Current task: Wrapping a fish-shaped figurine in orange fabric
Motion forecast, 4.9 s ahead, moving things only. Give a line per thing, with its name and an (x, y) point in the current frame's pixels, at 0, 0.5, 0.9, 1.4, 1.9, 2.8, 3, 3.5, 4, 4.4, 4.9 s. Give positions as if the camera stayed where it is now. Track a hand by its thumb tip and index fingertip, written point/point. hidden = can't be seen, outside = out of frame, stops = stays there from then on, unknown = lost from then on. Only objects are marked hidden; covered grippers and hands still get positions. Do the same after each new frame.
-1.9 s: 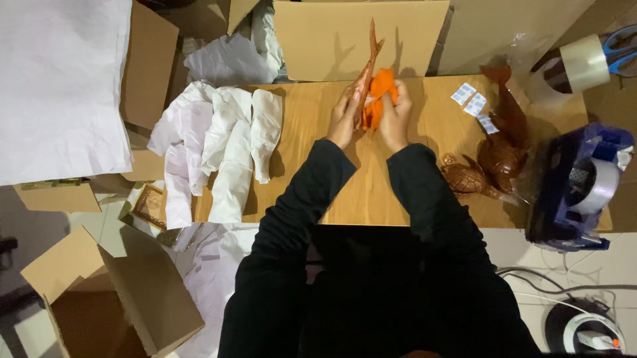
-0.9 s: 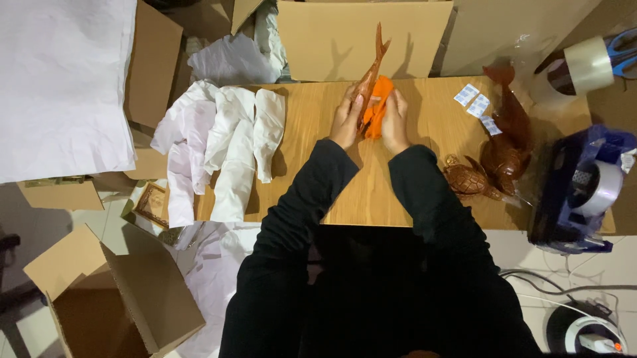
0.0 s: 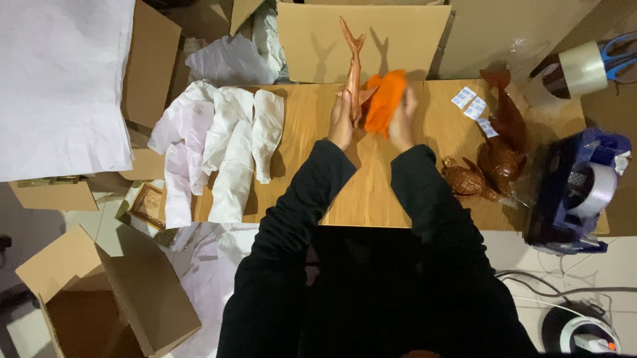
brown wooden shark figurine: (354, 80) (352, 80) (345, 78) (339, 81) (340, 78) (362, 78) (363, 79) (362, 79) (366, 80) (360, 70) (359, 76)
orange cloth: (384, 101) (383, 101) (360, 108) (359, 113) (365, 113) (381, 85) (383, 89) (382, 96) (380, 104) (370, 102) (369, 109)
left hand: (345, 88)/(358, 89) (346, 89)/(358, 89) (345, 77)/(346, 76) (343, 75)/(341, 73) (348, 88)/(341, 78) (369, 111)/(365, 90) (372, 111)/(364, 87) (367, 110)/(359, 87) (370, 112)/(365, 84) (376, 113)/(365, 96) (365, 111)/(359, 92)
right hand: (394, 84)/(393, 80) (402, 89)/(390, 83) (355, 110)/(355, 104) (354, 109)/(357, 91) (363, 100)/(369, 97) (378, 97)/(383, 93) (379, 96)/(384, 92) (380, 91)/(387, 79) (385, 88)/(386, 82) (366, 94)/(364, 82) (369, 95)/(366, 90)

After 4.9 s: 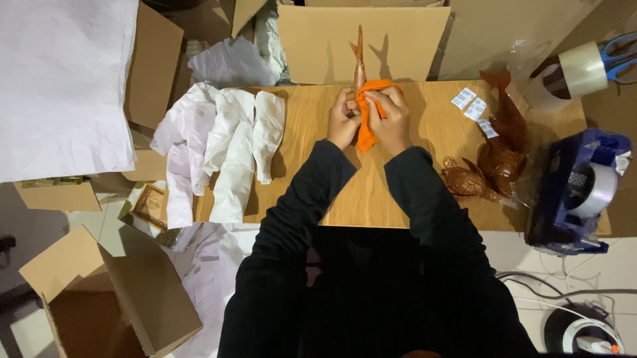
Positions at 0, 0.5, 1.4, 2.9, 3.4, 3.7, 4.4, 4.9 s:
brown wooden shark figurine: (359, 78) (351, 79) (342, 84) (340, 77) (342, 78) (336, 78) (340, 79) (369, 74)
orange cloth: (369, 109) (369, 102) (363, 104) (360, 113) (359, 125) (359, 121) (371, 108) (374, 108)
left hand: (365, 112)/(359, 93) (362, 98)/(349, 87) (350, 91)/(345, 90) (350, 87)/(339, 79) (354, 86)/(344, 79) (350, 83)/(339, 76) (351, 89)/(342, 80) (365, 110)/(364, 84)
right hand: (368, 96)/(366, 91) (360, 100)/(363, 86) (357, 111)/(360, 110) (352, 109)/(352, 102) (355, 111)/(361, 112) (359, 104)/(366, 107) (393, 84)/(396, 86) (377, 91)/(379, 92)

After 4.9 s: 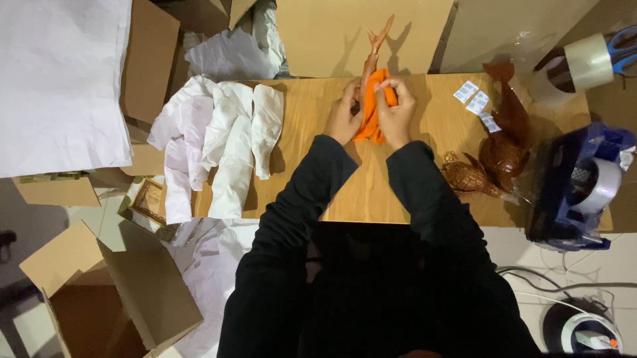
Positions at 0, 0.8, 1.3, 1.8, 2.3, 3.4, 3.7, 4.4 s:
brown wooden shark figurine: (369, 70) (390, 89) (368, 75) (323, 76) (364, 86) (365, 72) (361, 72) (373, 79)
orange cloth: (375, 104) (398, 97) (386, 106) (363, 119) (371, 114) (379, 87) (372, 107) (375, 116)
left hand: (366, 106)/(364, 80) (379, 107)/(376, 76) (351, 85)/(350, 86) (316, 68)/(318, 77) (354, 85)/(357, 94) (367, 102)/(362, 69) (360, 100)/(363, 65) (368, 101)/(380, 86)
right hand: (378, 86)/(380, 87) (412, 72)/(422, 81) (407, 68)/(408, 70) (373, 101)/(363, 100) (379, 83)/(380, 79) (364, 94)/(378, 71) (372, 86)/(371, 77) (381, 79)/(369, 81)

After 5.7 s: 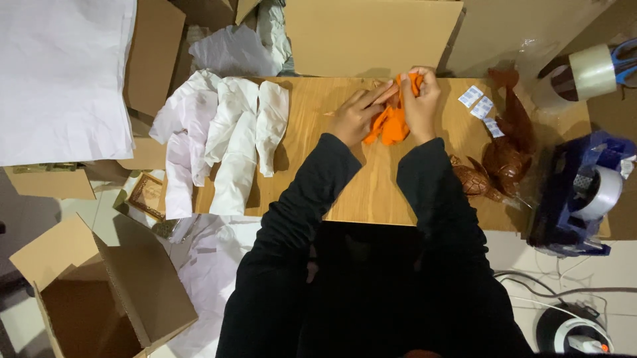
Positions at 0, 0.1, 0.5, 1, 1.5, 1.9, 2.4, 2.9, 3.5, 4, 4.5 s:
brown wooden shark figurine: (386, 93) (384, 91) (390, 64) (336, 75) (357, 69) (368, 78) (376, 80) (385, 94) (376, 93) (401, 104) (394, 100)
orange cloth: (392, 117) (389, 117) (395, 107) (364, 114) (396, 108) (379, 111) (379, 107) (399, 87) (387, 83) (410, 94) (394, 110)
left hand: (376, 106)/(380, 111) (370, 100)/(376, 106) (379, 100)/(370, 87) (362, 78)/(337, 61) (363, 79)/(374, 72) (362, 81)/(370, 93) (370, 94)/(374, 80) (374, 94)/(377, 112) (366, 86)/(365, 113) (391, 106)/(389, 114) (385, 102)/(390, 100)
right hand: (406, 74)/(408, 76) (404, 74)/(404, 71) (419, 73)/(416, 77) (367, 95)/(367, 94) (368, 92)/(373, 67) (392, 87)/(384, 79) (386, 88)/(386, 67) (398, 82)/(415, 61) (385, 87)/(392, 59) (441, 72)/(444, 53) (413, 77)/(404, 70)

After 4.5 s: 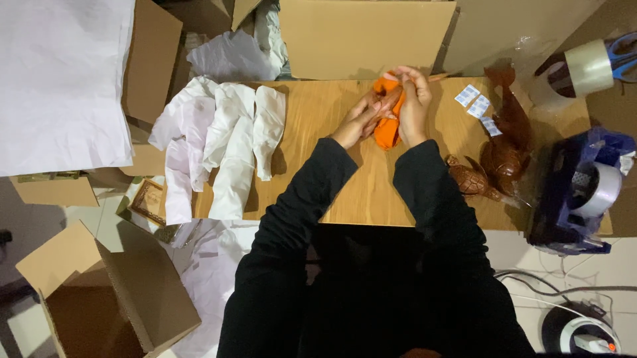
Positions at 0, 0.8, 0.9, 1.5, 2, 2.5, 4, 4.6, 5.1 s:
brown wooden shark figurine: (388, 101) (390, 107) (389, 108) (389, 106) (386, 104) (382, 100) (389, 111) (396, 111) (373, 85)
orange cloth: (388, 111) (406, 93) (407, 94) (415, 93) (416, 99) (397, 100) (418, 99) (433, 98) (438, 93)
left hand: (379, 104)/(384, 102) (380, 107)/(388, 107) (380, 107)/(375, 118) (379, 106)/(377, 115) (374, 104)/(385, 95) (371, 102)/(382, 99) (384, 112)/(393, 108) (383, 121)/(388, 107) (358, 91)/(360, 95)
right hand: (406, 78)/(397, 71) (422, 81)/(430, 65) (433, 75)/(435, 62) (434, 84)/(474, 71) (442, 67)/(486, 64) (416, 75)/(434, 59) (474, 66)/(455, 74) (496, 75)/(482, 80) (492, 83)/(481, 82)

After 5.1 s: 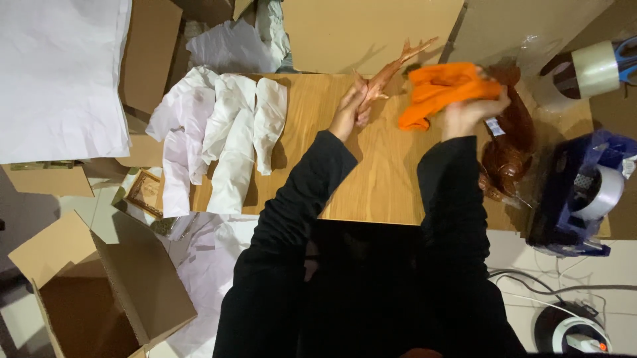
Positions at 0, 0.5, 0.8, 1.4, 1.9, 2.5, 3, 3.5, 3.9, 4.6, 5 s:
brown wooden shark figurine: (380, 82) (395, 99) (391, 95) (386, 96) (357, 74) (369, 101) (380, 97) (390, 99) (378, 97) (394, 88) (400, 94)
orange cloth: (446, 91) (421, 87) (417, 91) (414, 96) (399, 97) (394, 62) (399, 65) (402, 71) (401, 70) (424, 62) (433, 69)
left hand: (365, 87)/(367, 91) (380, 98)/(377, 111) (372, 94)/(371, 113) (369, 93)/(384, 106) (341, 77)/(365, 85) (366, 92)/(376, 102) (372, 91)/(372, 105) (377, 100)/(376, 110) (370, 86)/(374, 106) (377, 96)/(382, 87) (383, 105)/(384, 95)
right hand: (501, 82)/(491, 81) (450, 64)/(465, 64) (436, 87)/(454, 62) (443, 86)/(455, 58) (410, 106)/(414, 90) (402, 76)/(408, 59) (408, 69)/(409, 65) (411, 73)/(419, 74) (414, 76)/(415, 69) (429, 58)/(435, 52) (431, 60)/(438, 56)

